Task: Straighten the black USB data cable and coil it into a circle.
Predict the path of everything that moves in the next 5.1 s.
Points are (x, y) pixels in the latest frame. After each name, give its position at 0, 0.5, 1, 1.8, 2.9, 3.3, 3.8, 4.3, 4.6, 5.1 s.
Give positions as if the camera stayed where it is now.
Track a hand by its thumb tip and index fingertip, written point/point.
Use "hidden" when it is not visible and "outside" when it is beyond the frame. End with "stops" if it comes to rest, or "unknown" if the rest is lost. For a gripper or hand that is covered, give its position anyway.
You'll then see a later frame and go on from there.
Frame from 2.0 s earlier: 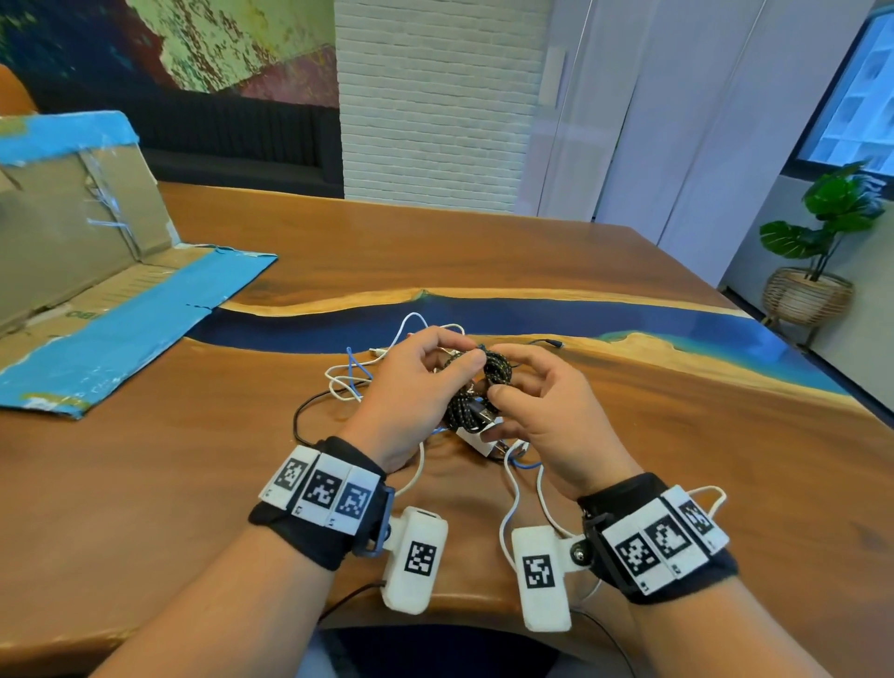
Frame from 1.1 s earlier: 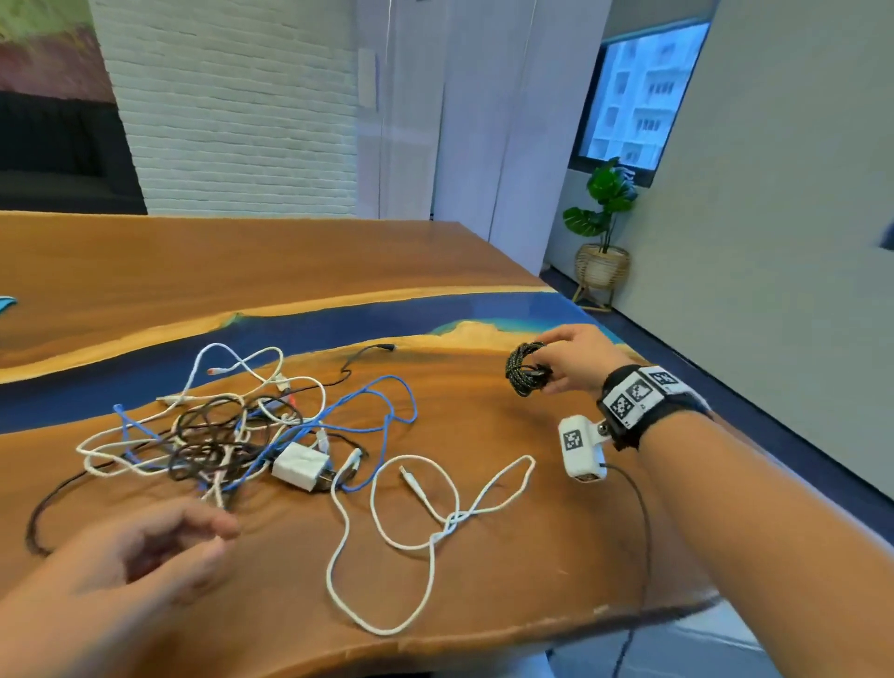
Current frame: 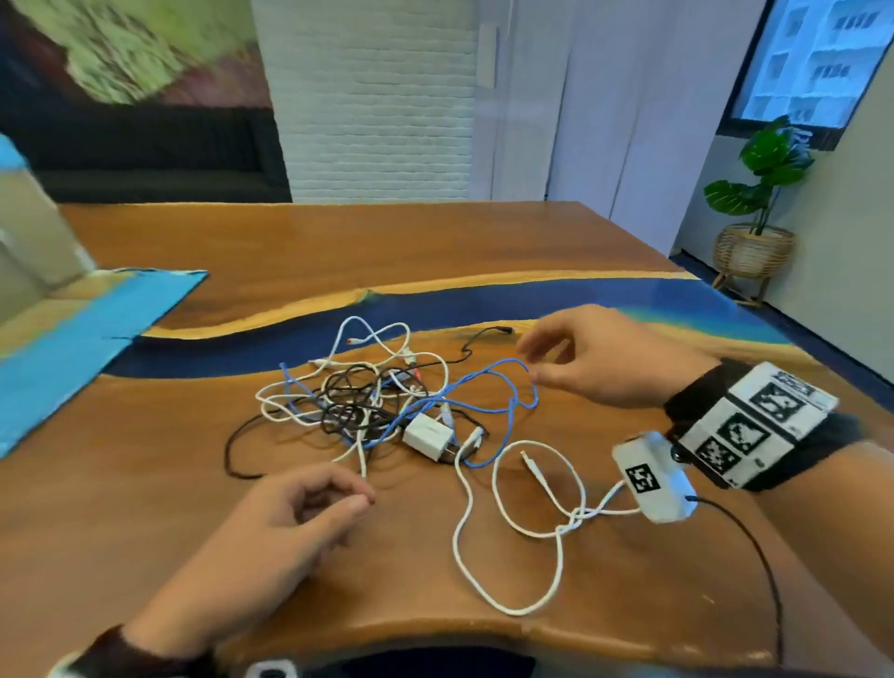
black USB cable with white charger: (380, 412) (380, 412) (396, 373) (417, 358) (423, 361) (421, 363) (415, 363) (360, 320) (386, 343) (396, 364)
blue cable: (475, 398) (428, 373) (438, 320) (437, 370) (420, 433) stops
left hand: (369, 510)/(380, 508) (391, 382)/(387, 355) (378, 336)/(383, 357) (408, 372)/(409, 361) (359, 332)/(358, 328) (316, 302)/(329, 291) (407, 353)/(413, 377) (314, 291)/(342, 305) (354, 307)/(383, 323) (402, 339)/(403, 329)
right hand: (524, 373)/(514, 354) (400, 334)/(399, 346) (455, 322)/(473, 307) (476, 369)/(422, 344) (476, 311)/(453, 329) (472, 314)/(447, 331) (470, 361)/(480, 333) (497, 315)/(488, 283) (416, 373)/(407, 367) (420, 381)/(414, 351)

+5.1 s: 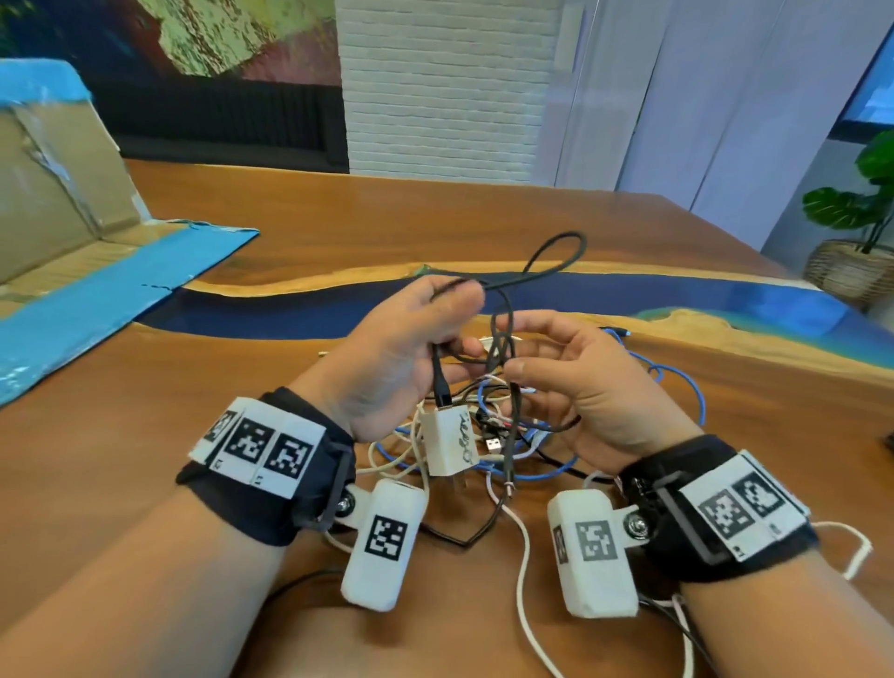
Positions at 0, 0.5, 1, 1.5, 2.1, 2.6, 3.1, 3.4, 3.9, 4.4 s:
black USB cable with white charger: (486, 335) (474, 351) (482, 345) (489, 333) (478, 338) (447, 316) (428, 303) (453, 300) (435, 265) (497, 345)
left hand: (497, 303)/(487, 296) (486, 331)/(470, 328) (470, 310)/(474, 337) (451, 290)/(462, 315) (434, 275)/(457, 314) (365, 220)/(395, 248) (354, 220)/(386, 244) (403, 228)/(432, 251) (314, 207)/(354, 218) (470, 289)/(500, 313)
right hand: (502, 366)/(495, 327) (506, 361)/(518, 343) (550, 305)/(548, 311) (612, 271)/(579, 328) (608, 290)/(600, 273) (585, 335)/(570, 309) (650, 285)/(656, 263) (628, 302)/(605, 263) (716, 263)/(701, 245) (517, 327)/(516, 269)

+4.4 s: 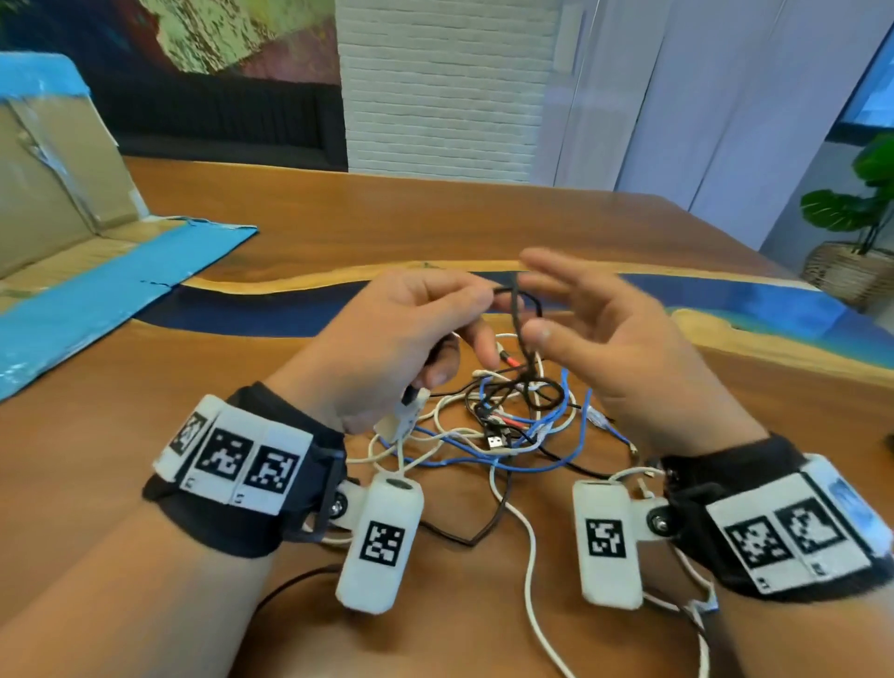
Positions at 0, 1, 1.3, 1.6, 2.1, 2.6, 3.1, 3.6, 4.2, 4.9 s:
black USB cable with white charger: (503, 343) (495, 314) (493, 277) (494, 293) (495, 292) (482, 279) (442, 292) (476, 271) (480, 261) (484, 305)
left hand: (476, 286)/(507, 310) (395, 242)/(424, 257) (431, 239)/(457, 254) (442, 253)/(471, 273) (398, 264)/(434, 266) (376, 219)/(405, 259) (305, 199)/(348, 220) (341, 209)/(392, 217) (311, 210)/(357, 213) (368, 222)/(410, 244)
right hand: (524, 324)/(522, 266) (688, 285)/(676, 257) (558, 306)/(542, 270) (516, 332)/(494, 289) (530, 331)/(526, 329) (576, 304)/(611, 314) (556, 351)/(538, 373) (599, 301)/(587, 315) (592, 303)/(596, 296) (621, 322)/(648, 275)

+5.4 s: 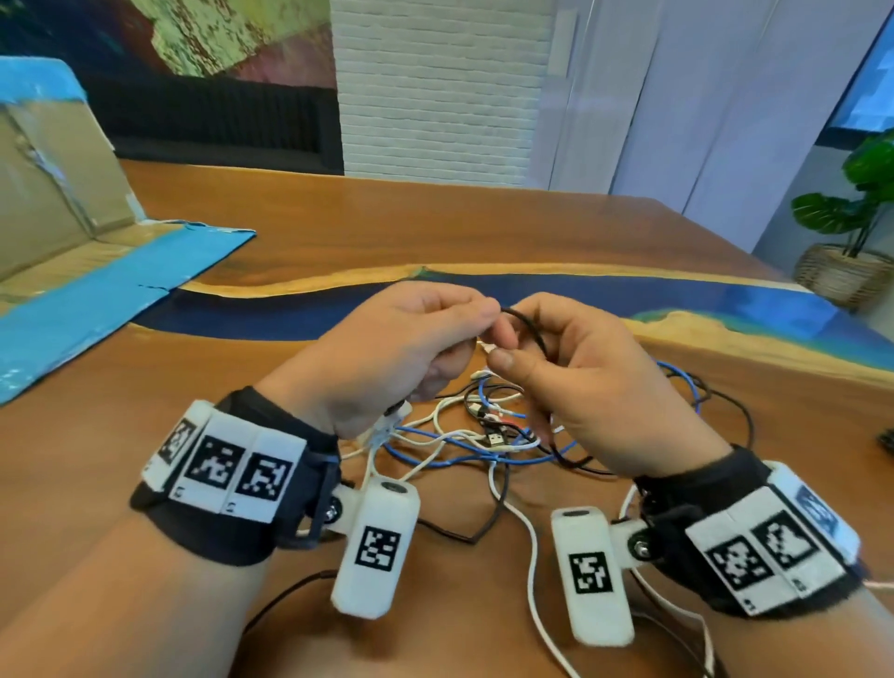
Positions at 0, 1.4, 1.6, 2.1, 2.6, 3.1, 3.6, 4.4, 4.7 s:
black USB cable with white charger: (520, 335) (476, 333) (463, 349) (467, 367) (460, 359) (485, 345) (478, 382) (479, 352) (482, 357)
left hand: (485, 307)/(496, 354) (472, 284)/(515, 310) (460, 283)/(494, 274) (499, 317)/(518, 380) (482, 306)/(505, 299) (481, 274)/(529, 305) (507, 344)/(529, 403) (472, 287)/(487, 336) (484, 295)/(492, 344)
right hand: (487, 353)/(496, 352) (553, 312)/(537, 311) (497, 382)/(490, 413) (553, 321)/(559, 326) (481, 420)/(496, 444) (555, 328)/(537, 316) (534, 348)/(525, 364) (502, 349)/(474, 339) (502, 347)/(494, 378)

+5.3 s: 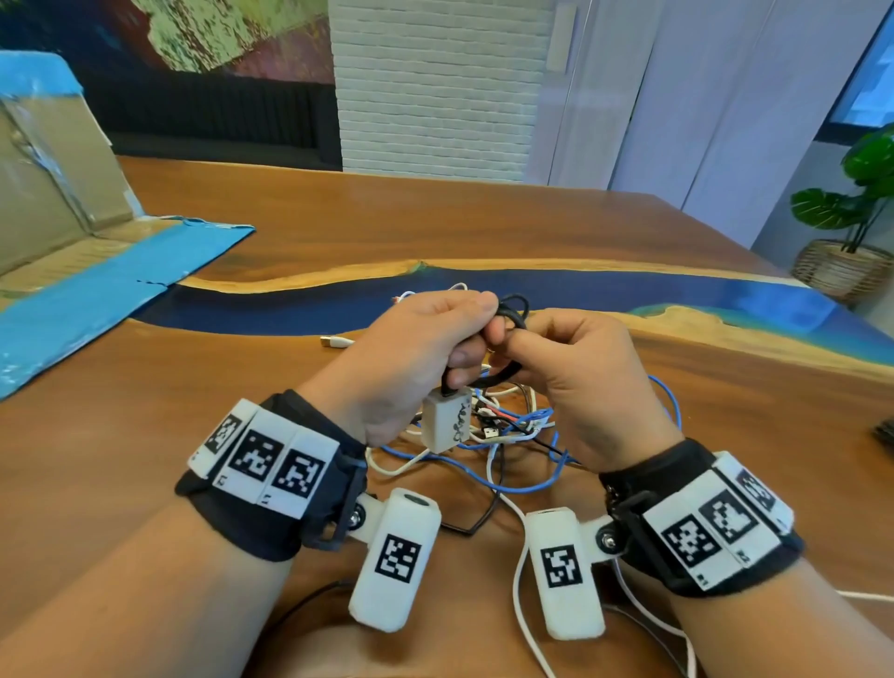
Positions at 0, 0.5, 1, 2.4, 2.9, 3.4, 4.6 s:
black USB cable with white charger: (489, 350) (496, 366) (476, 339) (475, 332) (510, 333) (490, 320) (513, 330)
left hand: (486, 297)/(495, 345) (490, 307)/(496, 358) (465, 282)/(477, 327) (458, 276)/(477, 312) (493, 276)/(506, 322) (473, 263)/(493, 302) (485, 291)/(505, 322)
right hand: (491, 327)/(500, 356) (482, 367)/(499, 327) (534, 318)/(530, 298) (497, 340)/(485, 324) (545, 310)/(522, 286) (508, 350)/(513, 314) (565, 313)/(556, 289)

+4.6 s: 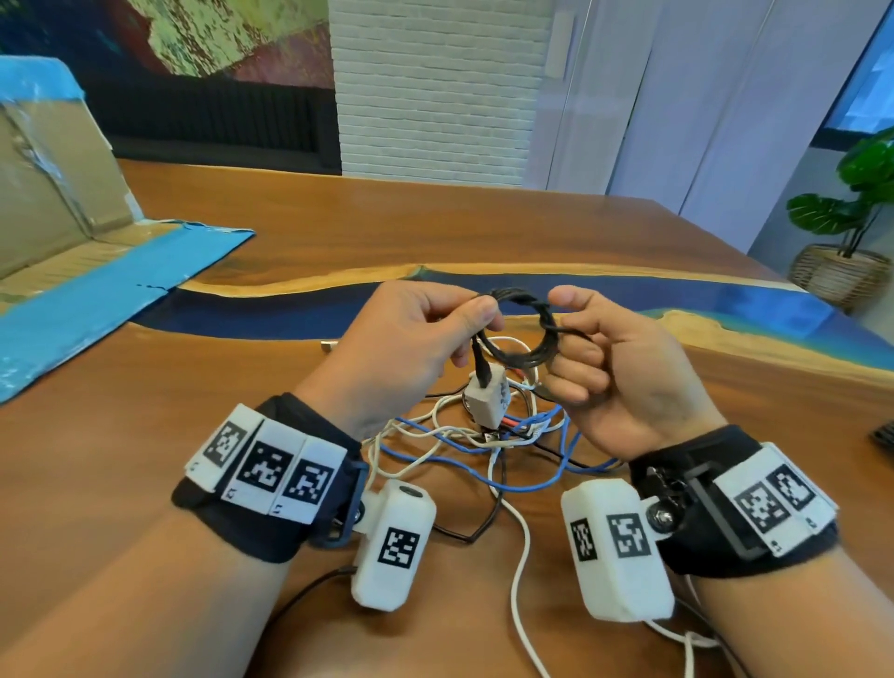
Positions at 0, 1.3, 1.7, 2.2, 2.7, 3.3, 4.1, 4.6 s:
black USB cable with white charger: (514, 335) (518, 298) (517, 314) (524, 327) (528, 330) (548, 316) (522, 338) (525, 352)
left hand: (487, 297)/(507, 328) (483, 289)/(511, 309) (481, 302)/(505, 325) (478, 301)/(502, 332) (495, 329)/(487, 295) (510, 336)/(499, 316) (474, 333)/(511, 329) (505, 330)/(504, 308)
right hand: (566, 319)/(556, 295) (535, 321)/(522, 305) (532, 307)/(500, 325) (503, 344)/(507, 331) (507, 335)/(497, 334) (528, 316)/(518, 322) (501, 341)/(501, 331) (502, 342)/(480, 337)

